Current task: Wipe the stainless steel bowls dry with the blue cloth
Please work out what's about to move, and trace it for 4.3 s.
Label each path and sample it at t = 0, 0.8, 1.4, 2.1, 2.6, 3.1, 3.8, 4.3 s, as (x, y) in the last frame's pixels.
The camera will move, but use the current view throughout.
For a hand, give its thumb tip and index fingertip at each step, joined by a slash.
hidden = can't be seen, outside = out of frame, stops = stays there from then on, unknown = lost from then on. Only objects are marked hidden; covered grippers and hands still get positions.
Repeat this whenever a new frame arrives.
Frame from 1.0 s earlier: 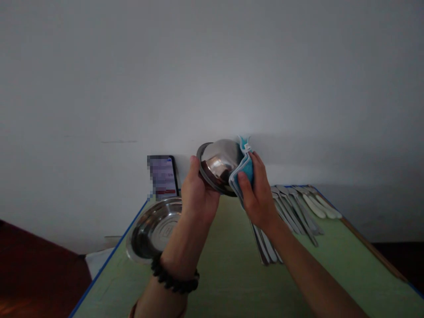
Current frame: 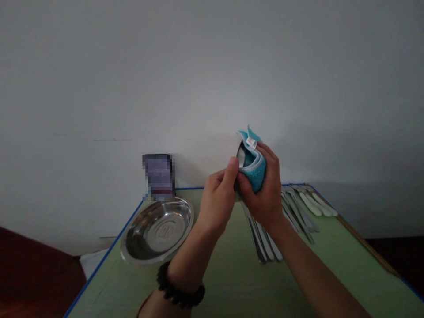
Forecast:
small stainless steel bowl: (241, 170) (227, 169) (218, 169) (228, 172) (224, 195) (218, 173) (230, 181) (227, 183)
blue cloth with white trim: (252, 163) (256, 171) (243, 168) (253, 184) (242, 185) (247, 178) (252, 175) (247, 177)
right hand: (238, 177)/(255, 148) (255, 163)/(252, 157) (232, 193)/(241, 149) (259, 161)/(247, 172) (251, 168)/(231, 160) (251, 161)/(243, 152) (251, 166)/(245, 147) (249, 168)/(239, 148)

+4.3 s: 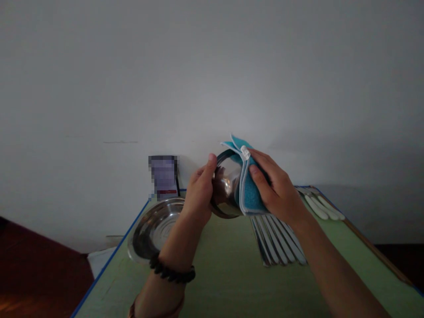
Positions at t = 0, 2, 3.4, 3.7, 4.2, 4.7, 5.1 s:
small stainless steel bowl: (232, 184) (225, 172) (231, 181) (232, 180) (234, 185) (233, 192) (231, 196)
blue cloth with white trim: (251, 178) (250, 178) (256, 185) (255, 185) (256, 183) (247, 184) (243, 187)
left hand: (218, 157)/(225, 171) (197, 155)/(217, 162) (213, 153)/(216, 184) (214, 153)/(218, 185) (219, 155)/(222, 186) (225, 161)/(226, 186) (227, 165)/(229, 186)
right hand: (253, 170)/(243, 150) (255, 166)/(249, 156) (260, 165)/(247, 162) (260, 166)/(247, 166) (261, 165)/(247, 159) (245, 174)/(235, 159) (244, 183)/(231, 166)

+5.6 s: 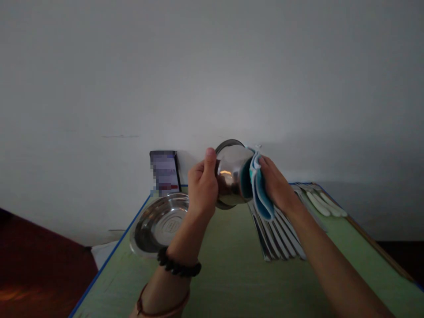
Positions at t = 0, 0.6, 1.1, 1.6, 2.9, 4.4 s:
small stainless steel bowl: (233, 174) (235, 155) (233, 171) (235, 184) (231, 189) (230, 190)
blue cloth with white trim: (259, 184) (245, 180) (252, 178) (249, 176) (245, 181) hidden
left hand: (213, 149)/(216, 177) (215, 153)/(229, 163) (217, 152)/(219, 173) (238, 160)/(238, 177) (235, 161)/(236, 176) (237, 163)/(236, 174)
right hand: (261, 159)/(250, 157) (254, 162)/(238, 165) (260, 159)/(245, 161) (248, 170)/(239, 155) (240, 179)/(241, 164) unknown

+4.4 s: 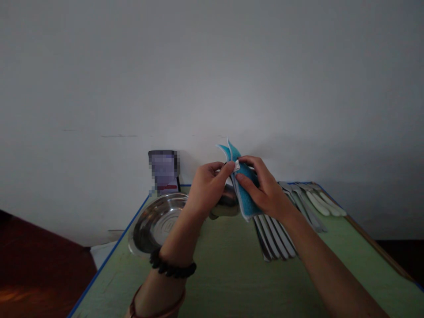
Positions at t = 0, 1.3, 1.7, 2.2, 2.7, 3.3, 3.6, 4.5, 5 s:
left hand: (236, 163)/(235, 174) (236, 162)/(235, 175) (236, 162)/(235, 175) (236, 162)/(236, 175) (234, 159)/(234, 177) (233, 161)/(232, 182) (229, 159)/(229, 180) (222, 152)/(226, 171) (222, 152)/(225, 170)

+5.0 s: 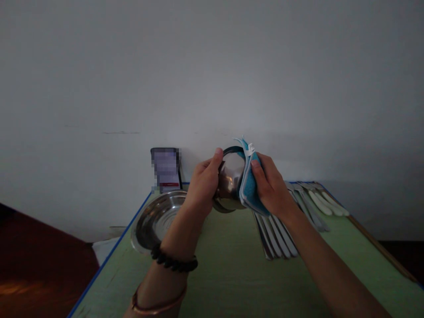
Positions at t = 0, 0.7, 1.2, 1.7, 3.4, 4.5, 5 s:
small stainless steel bowl: (232, 179) (232, 180) (242, 148) (235, 165) (237, 165) (242, 163) (257, 162)
blue cloth with white trim: (250, 179) (251, 180) (251, 180) (252, 180) (260, 182) hidden (272, 186)
left hand: (225, 150)/(228, 167) (226, 150)/(229, 169) (229, 153)/(242, 162) (220, 148)/(223, 173) (219, 148)/(222, 178) (214, 151)/(223, 179) (249, 168)/(233, 194)

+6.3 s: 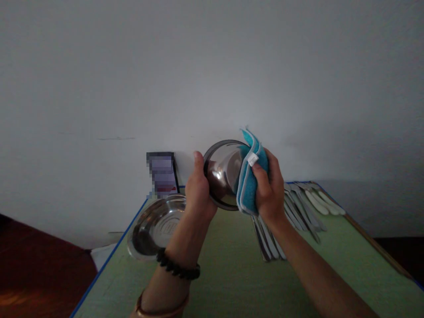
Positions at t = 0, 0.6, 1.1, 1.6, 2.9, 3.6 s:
small stainless steel bowl: (227, 175) (226, 168) (236, 177) (250, 201) (255, 204) (338, 250)
blue cloth with white trim: (252, 174) (243, 170) (263, 173) (266, 178) (325, 177) (391, 216)
left hand: (201, 154)/(215, 161) (209, 160)/(226, 154) (215, 162)/(228, 158) (246, 165)/(247, 184) (244, 235)/(255, 231) (321, 275)/(336, 281)
right hand: (259, 164)/(260, 149) (227, 186)/(238, 154) (261, 166)/(261, 140) (264, 161)/(250, 163) (335, 156)/(316, 170) (403, 191)/(365, 193)

